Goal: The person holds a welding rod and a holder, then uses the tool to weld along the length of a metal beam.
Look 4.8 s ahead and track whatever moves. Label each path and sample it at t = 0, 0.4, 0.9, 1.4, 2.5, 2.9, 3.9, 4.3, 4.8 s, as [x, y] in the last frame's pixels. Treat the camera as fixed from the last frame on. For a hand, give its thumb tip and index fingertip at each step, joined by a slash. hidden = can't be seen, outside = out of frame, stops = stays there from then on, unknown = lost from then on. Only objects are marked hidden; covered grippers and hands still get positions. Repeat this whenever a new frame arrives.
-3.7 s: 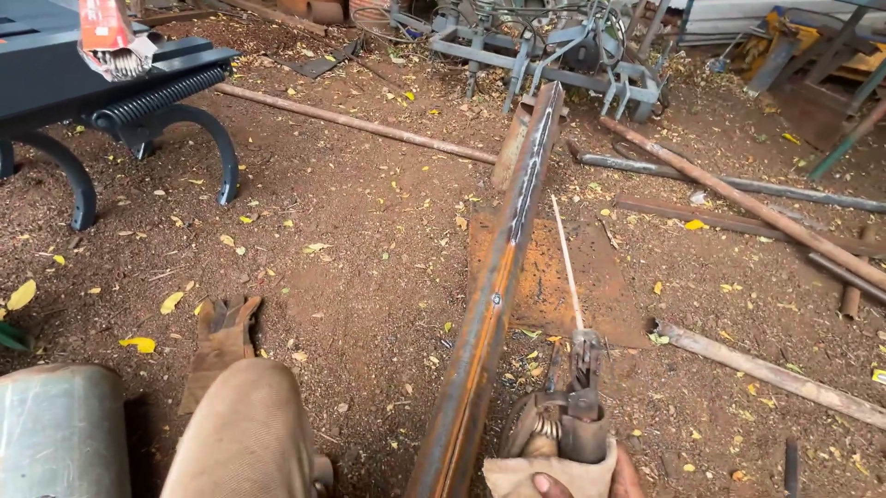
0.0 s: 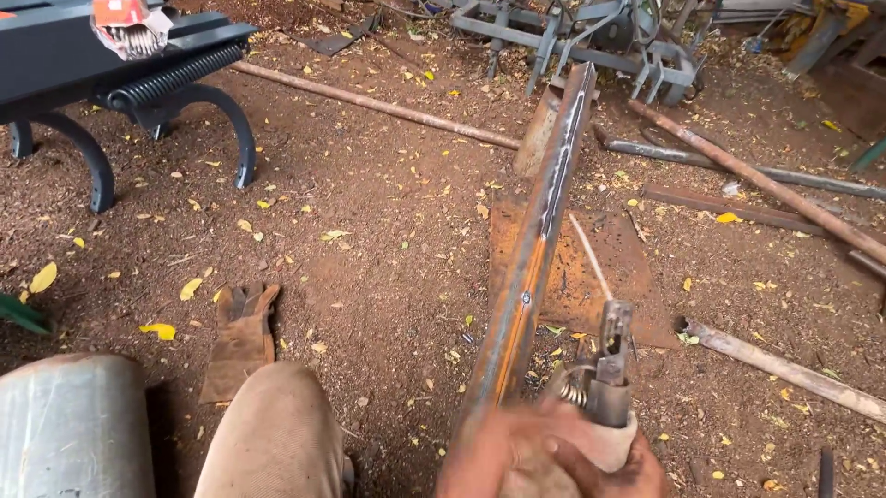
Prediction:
cloth-wrapped electrode holder: [604, 394] [605, 425] [650, 449] [611, 444] [602, 471] [615, 479] [606, 432] [605, 447] [609, 464]
thin welding rod: [590, 256] [614, 285] [613, 320] [612, 350] [604, 377] [611, 381] [605, 347] [602, 357] [601, 373]
right hand: [549, 450]/[573, 410] [560, 456]/[584, 423] [606, 454]/[626, 439] [590, 454]/[608, 449] [575, 482]/[607, 475] [586, 481]/outside [583, 449]/[622, 457] [582, 468]/[610, 478] [584, 491]/[629, 496]

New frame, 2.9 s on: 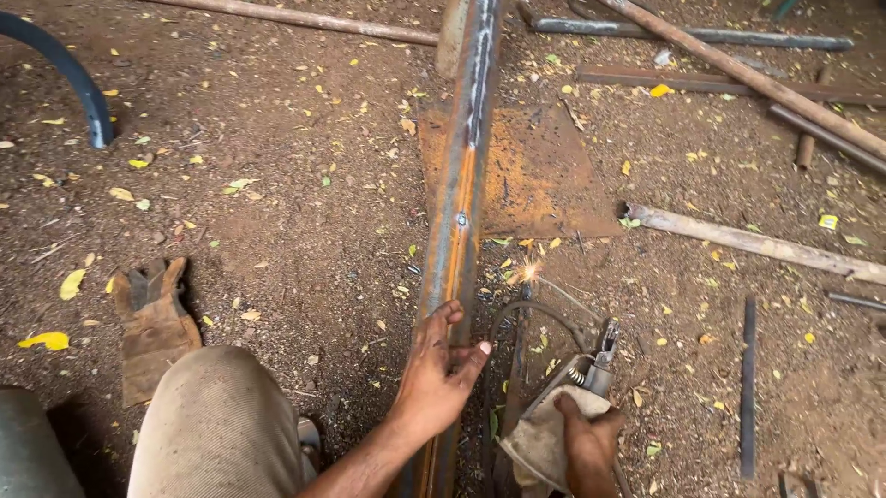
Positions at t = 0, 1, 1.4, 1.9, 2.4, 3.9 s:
cloth-wrapped electrode holder: [581, 390] [569, 346] [570, 360] [575, 376] [602, 383] [576, 361]
thin welding rod: [569, 299] [560, 265] [558, 276] [559, 292] [596, 304] [563, 280]
left hand: [485, 351]/[453, 305] [473, 336]/[461, 307] [475, 337]/[464, 310] [477, 342]/[465, 314] [479, 334]/[467, 310] [478, 336]/[470, 317]
right hand: [555, 398]/[600, 408] [550, 366]/[586, 365] [551, 383]/[577, 386] [554, 406]/[596, 401] [569, 388]/[598, 394] [553, 385]/[599, 377]

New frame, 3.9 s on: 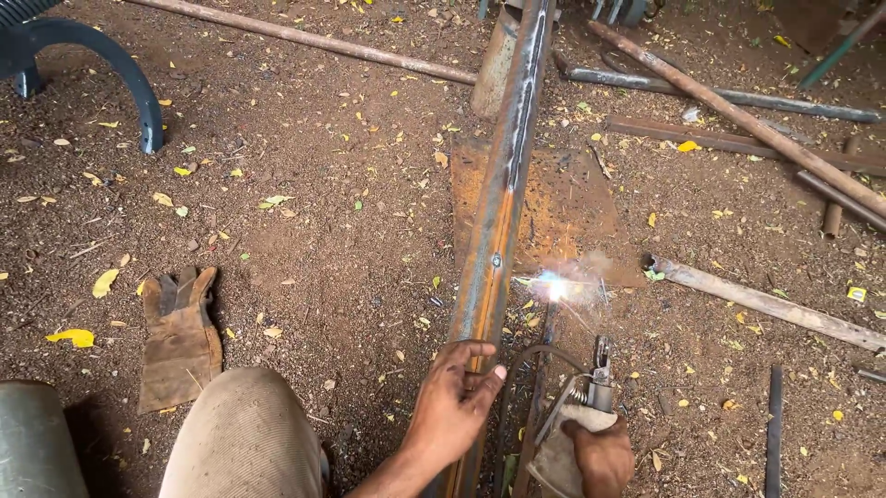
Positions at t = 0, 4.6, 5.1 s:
cloth-wrapped electrode holder: [588, 404] [516, 391] [519, 393]
thin welding rod: [579, 318] [512, 257] [516, 258]
left hand: [499, 377]/[490, 355] [467, 414]/[459, 376] [475, 417]/[461, 378]

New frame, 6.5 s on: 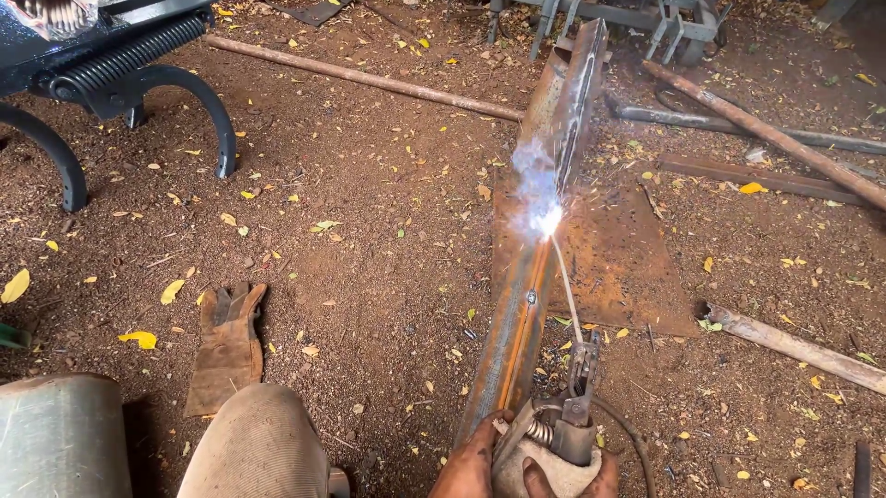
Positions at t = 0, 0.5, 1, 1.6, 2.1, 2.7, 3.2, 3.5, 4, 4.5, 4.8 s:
left hand: [511, 459]/[506, 413] [510, 459]/[505, 411] [516, 471]/[508, 412] [526, 485]/[506, 409] [528, 492]/[507, 408] [530, 493]/[510, 409] [531, 495]/[508, 410] [535, 494]/[510, 410] [536, 497]/[511, 410] stops

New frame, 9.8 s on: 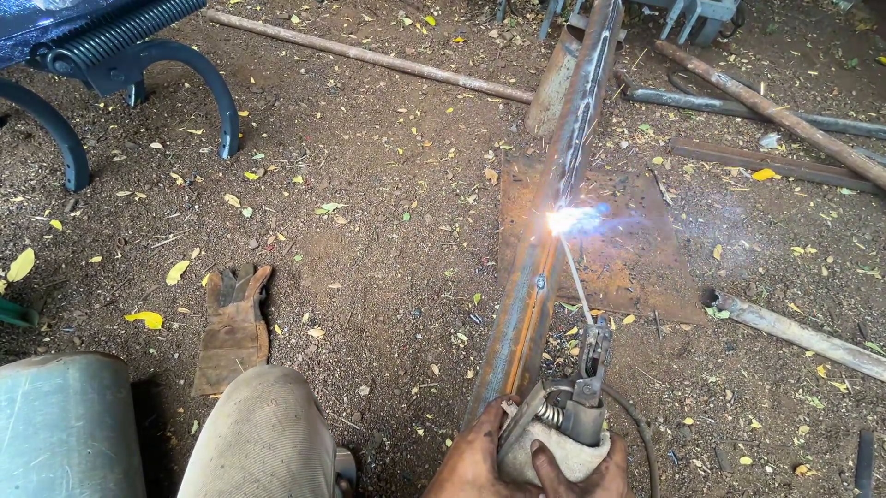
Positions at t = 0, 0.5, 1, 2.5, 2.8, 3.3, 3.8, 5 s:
right hand: [546, 450]/[584, 422] [542, 447]/[584, 427] [542, 453]/[564, 419] [544, 447]/[579, 427] stops

